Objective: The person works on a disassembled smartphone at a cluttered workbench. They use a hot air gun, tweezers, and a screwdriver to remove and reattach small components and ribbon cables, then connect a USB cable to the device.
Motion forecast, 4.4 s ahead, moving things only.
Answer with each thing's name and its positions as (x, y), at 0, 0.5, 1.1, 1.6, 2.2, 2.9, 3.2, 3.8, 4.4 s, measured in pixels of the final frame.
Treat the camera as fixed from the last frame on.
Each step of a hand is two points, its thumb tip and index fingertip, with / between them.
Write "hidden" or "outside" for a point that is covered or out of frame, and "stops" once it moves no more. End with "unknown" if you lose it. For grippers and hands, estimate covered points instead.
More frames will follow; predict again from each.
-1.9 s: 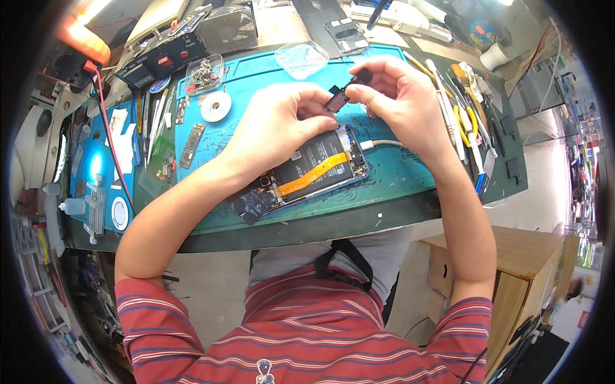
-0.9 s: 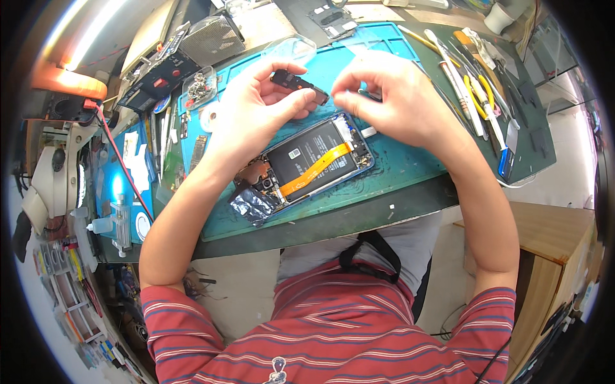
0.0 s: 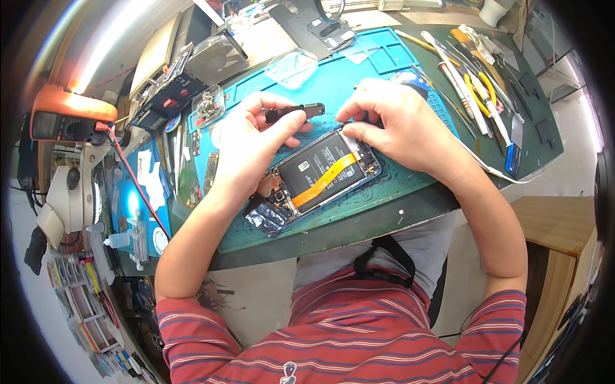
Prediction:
black plastic phone speaker cover: (294, 112) (301, 124) (302, 127) stops
left hand: (301, 114)/(294, 109) (308, 130)/(299, 119) (306, 129)/(311, 111) (317, 128)/(317, 116) stops
right hand: (348, 132)/(349, 122) (337, 125)/(343, 118) (335, 129)/(343, 125) stops

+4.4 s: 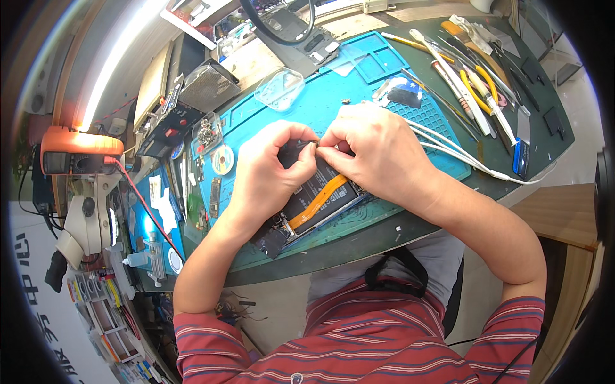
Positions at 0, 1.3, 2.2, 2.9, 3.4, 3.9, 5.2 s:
black plastic phone speaker cover: (293, 151) (292, 150) (295, 147) (342, 159) (354, 164) (356, 163) (361, 174)
left hand: (311, 151)/(308, 137) (312, 151)/(307, 139) (310, 150)/(310, 134) (330, 161)/(332, 111) (311, 163)/(317, 133) (328, 190)/(328, 154) (335, 190)/(340, 159)
right hand: (323, 152)/(337, 148) (343, 112)/(346, 113) (350, 104)/(352, 105) (360, 156)/(341, 139) (386, 173)/(363, 160) (394, 190)/(364, 167) (376, 200)/(375, 179)

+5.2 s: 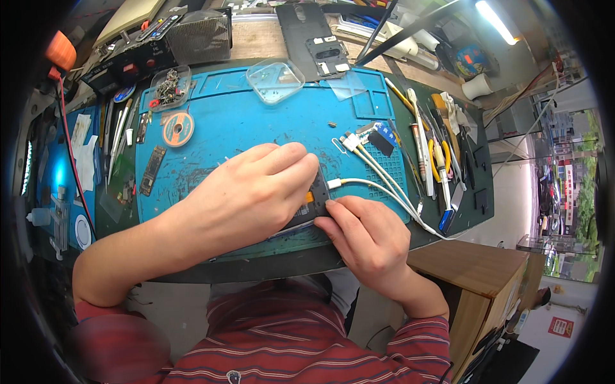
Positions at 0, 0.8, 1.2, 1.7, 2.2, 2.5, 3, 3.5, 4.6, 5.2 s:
left hand: (287, 201)/(304, 174) (290, 205)/(309, 186) (288, 202)/(309, 185) (292, 199)/(315, 185) (285, 196)/(313, 182) (280, 191)/(315, 179) (278, 199)/(311, 189) (282, 204)/(309, 191) (277, 204)/(312, 194) (275, 197)/(307, 188)
right hand: (324, 222)/(334, 204) (319, 219)/(333, 209) (324, 222)/(330, 209) (334, 213)/(337, 198) (333, 204)/(337, 193) (347, 197)/(346, 187) (340, 230)/(334, 209) (339, 233)/(336, 211) (341, 233)/(328, 205) (335, 221)/(337, 201)

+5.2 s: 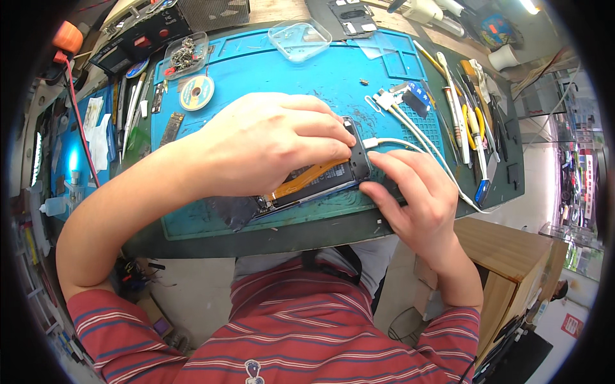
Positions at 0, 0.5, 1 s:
left hand: (305, 160)/(340, 150) (310, 146)/(337, 142) (312, 148)/(340, 144)
right hand: (370, 187)/(373, 163) (372, 176)/(373, 158) (375, 170)/(375, 153)

